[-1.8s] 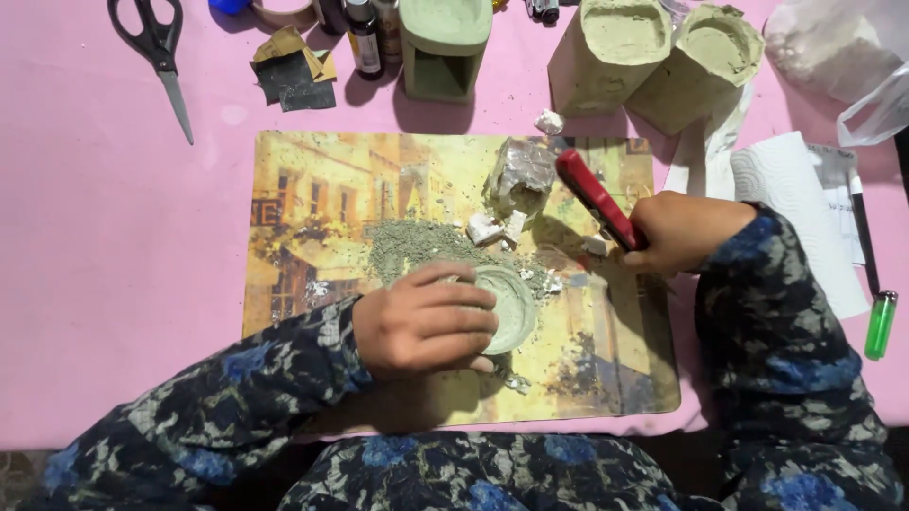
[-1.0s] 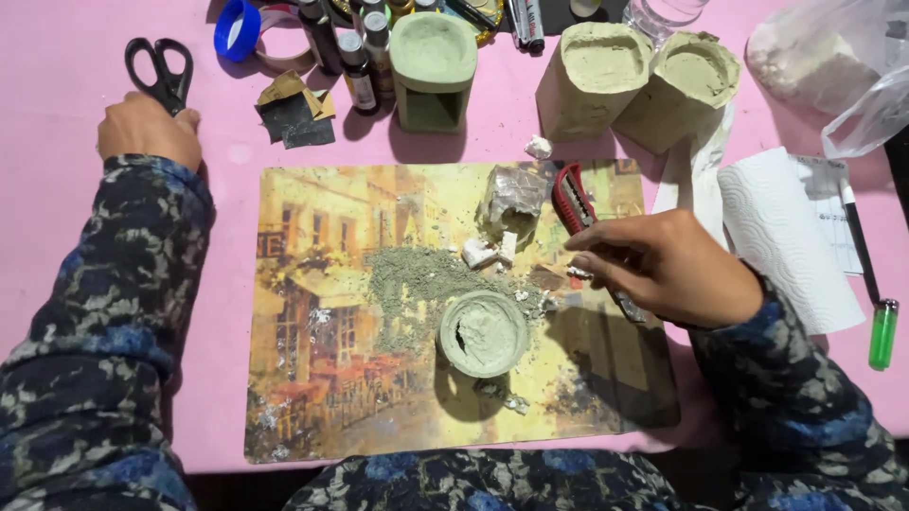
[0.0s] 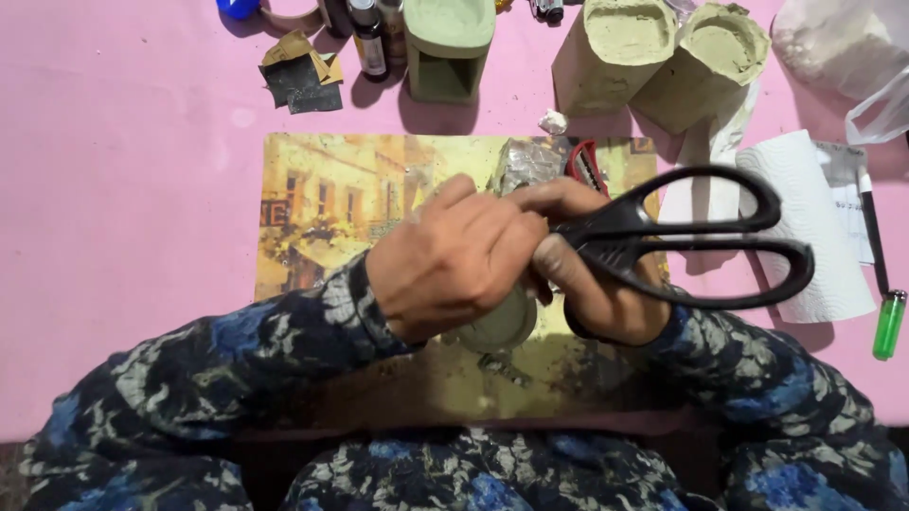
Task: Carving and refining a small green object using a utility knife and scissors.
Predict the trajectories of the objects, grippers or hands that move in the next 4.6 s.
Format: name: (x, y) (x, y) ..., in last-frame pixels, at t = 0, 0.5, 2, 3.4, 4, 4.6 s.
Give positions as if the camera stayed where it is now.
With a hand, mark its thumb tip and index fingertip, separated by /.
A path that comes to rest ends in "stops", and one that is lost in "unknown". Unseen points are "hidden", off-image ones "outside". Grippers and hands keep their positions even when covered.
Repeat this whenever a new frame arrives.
black-handled scissors: (604, 238) (657, 305) (625, 313) (590, 285) (626, 289) (607, 284)
left hand: (535, 248)/(523, 230) (496, 406)/(493, 248) (512, 357)/(497, 261) stops
right hand: (528, 265)/(506, 213) (588, 284)/(572, 294) (538, 295)/(551, 297) (493, 272)/(493, 273) (541, 267)/(547, 283) (547, 268)/(551, 281)

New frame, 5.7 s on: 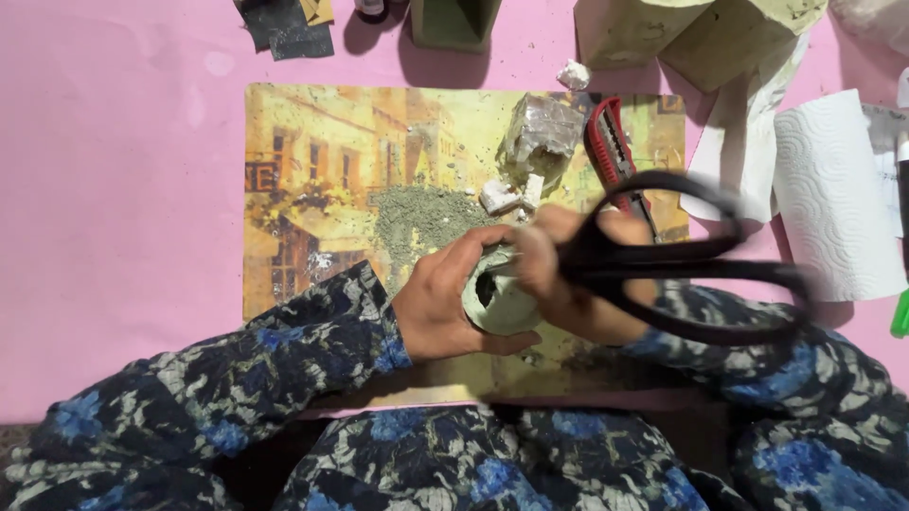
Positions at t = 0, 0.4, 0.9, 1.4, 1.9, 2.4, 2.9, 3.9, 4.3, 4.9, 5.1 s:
black-handled scissors: (594, 264) (627, 273) (697, 242) (696, 249) (647, 245) (625, 253) (680, 272) (714, 268) (611, 265) (563, 257) (671, 282)
right hand: (532, 235)/(529, 252) (528, 243)/(540, 263) (603, 216)/(595, 256) (555, 223)/(557, 248) (577, 234)/(582, 262) (536, 268)/(562, 256) (544, 253)/(549, 254) (584, 248)/(579, 235) (551, 231)/(558, 247) (519, 247)/(532, 244) (571, 257)/(580, 244)

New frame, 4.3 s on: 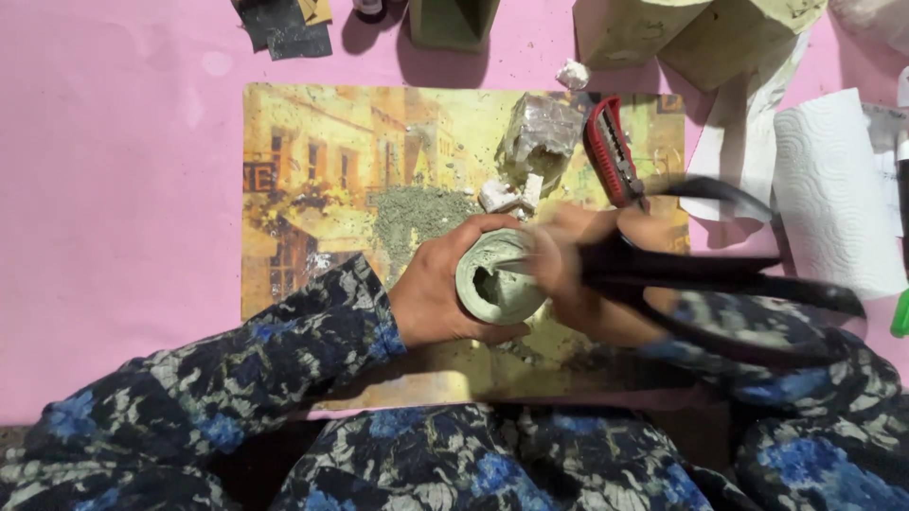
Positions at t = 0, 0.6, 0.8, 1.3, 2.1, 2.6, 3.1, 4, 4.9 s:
black-handled scissors: (611, 265) (562, 257) (670, 282) (709, 281) (658, 262) (579, 258) (554, 261) (707, 229) (671, 273)
left hand: (522, 334)/(522, 230) (519, 333)/(515, 224) (521, 332)/(518, 226) (520, 335)/(519, 230) (519, 336)/(520, 230) (518, 331)/(518, 226) (519, 330)/(521, 224) (503, 340)/(505, 204) (514, 348)/(501, 227)
right hand: (550, 231)/(558, 248) (518, 247)/(532, 244) (570, 257)/(580, 244) (577, 242)/(589, 244) (554, 224)/(564, 245) (520, 234)/(530, 249) (504, 233)/(514, 235) (581, 247)/(568, 228) (575, 274)/(570, 271)

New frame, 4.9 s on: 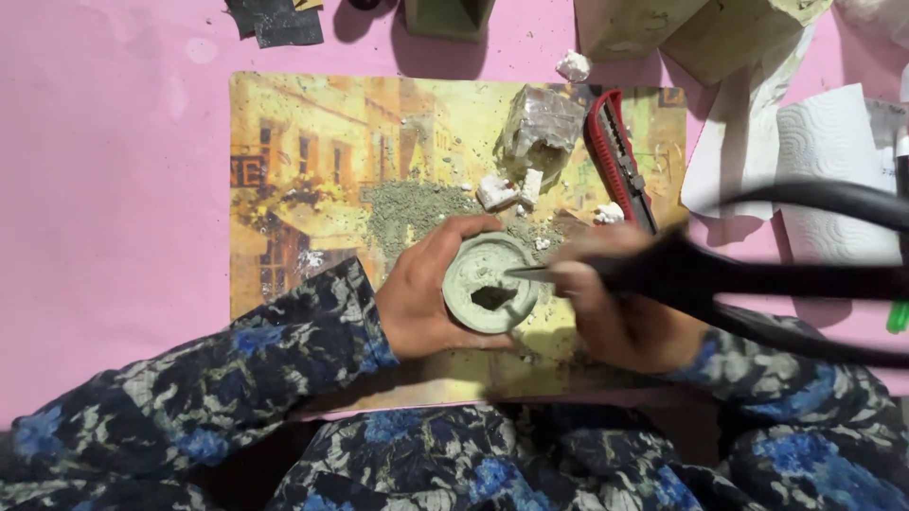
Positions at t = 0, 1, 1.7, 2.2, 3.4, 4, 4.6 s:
black-handled scissors: (676, 274) (707, 335) (696, 305) (676, 288) (683, 338) (640, 325) (580, 302)
left hand: (512, 349)/(499, 225) (484, 349)/(513, 242) (474, 344)/(521, 249) (475, 345)/(520, 250) (474, 348)/(520, 254) (475, 345)/(522, 249) (471, 340)/(521, 250)
right hand: (577, 274)/(572, 271) (617, 312)/(598, 285) (561, 284)/(554, 275) (566, 285)/(552, 275) (542, 296)/(538, 286) (531, 303)/(525, 290) (518, 309)/(510, 290)

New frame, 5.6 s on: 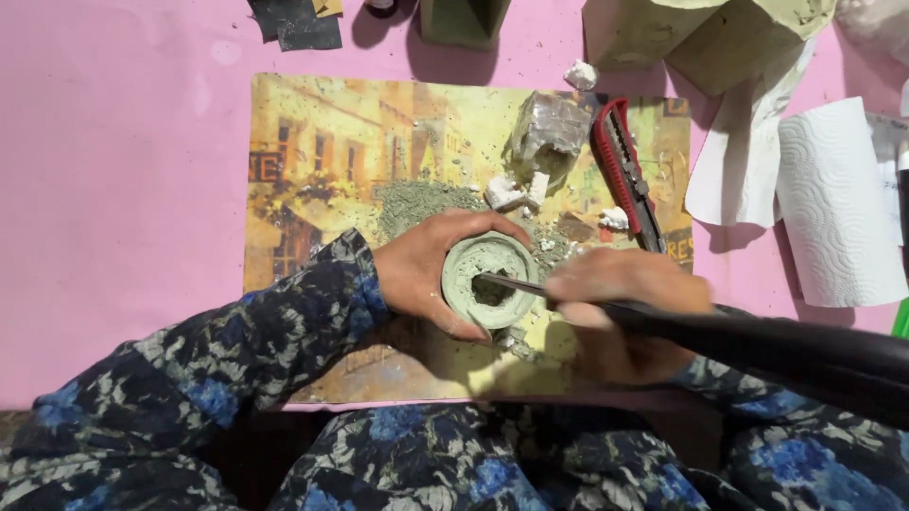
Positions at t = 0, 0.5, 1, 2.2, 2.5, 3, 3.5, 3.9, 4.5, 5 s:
black-handled scissors: (689, 331) (613, 310) (613, 287) (626, 276) (615, 278) (610, 273) (655, 288) (609, 261) (695, 305) (657, 268)
right hand: (552, 306)/(548, 293) (506, 309)/(502, 297) (541, 277)/(536, 268) (535, 271)/(530, 265) (527, 271)/(525, 265) (554, 273)/(553, 270) (556, 272)/(558, 262) (555, 264)/(551, 259) (582, 275)/(578, 266) (566, 259)/(562, 251)

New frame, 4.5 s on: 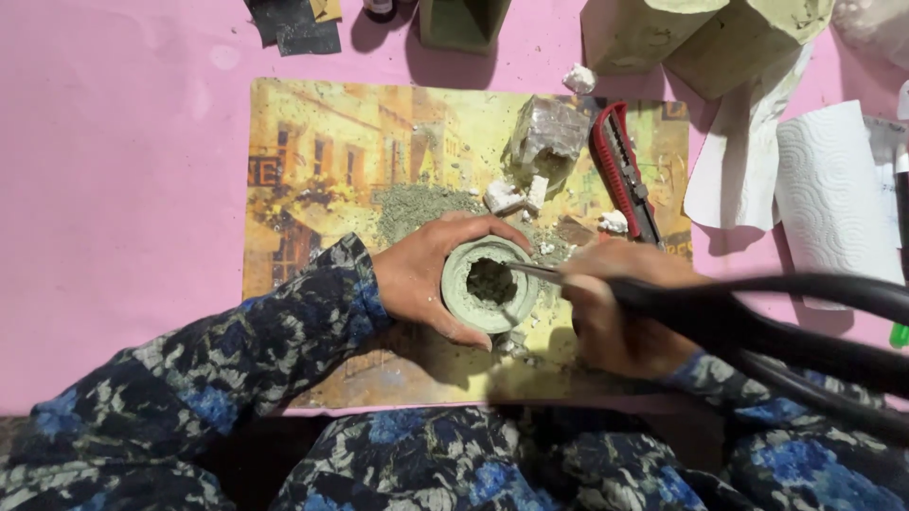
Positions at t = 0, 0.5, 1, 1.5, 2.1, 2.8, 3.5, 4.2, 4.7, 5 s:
black-handled scissors: (696, 309) (658, 272) (596, 247) (663, 295) (627, 266) (660, 288) (620, 270) (681, 286) (683, 289) (690, 292)
right hand: (582, 279)/(579, 270) (567, 264)/(562, 255) (550, 264)/(544, 260) (555, 267)/(552, 264) (562, 263)/(560, 274) (553, 273)/(557, 273) (536, 266)/(533, 266) (545, 264)/(540, 261) (554, 264)/(548, 264) (562, 265)/(553, 259)

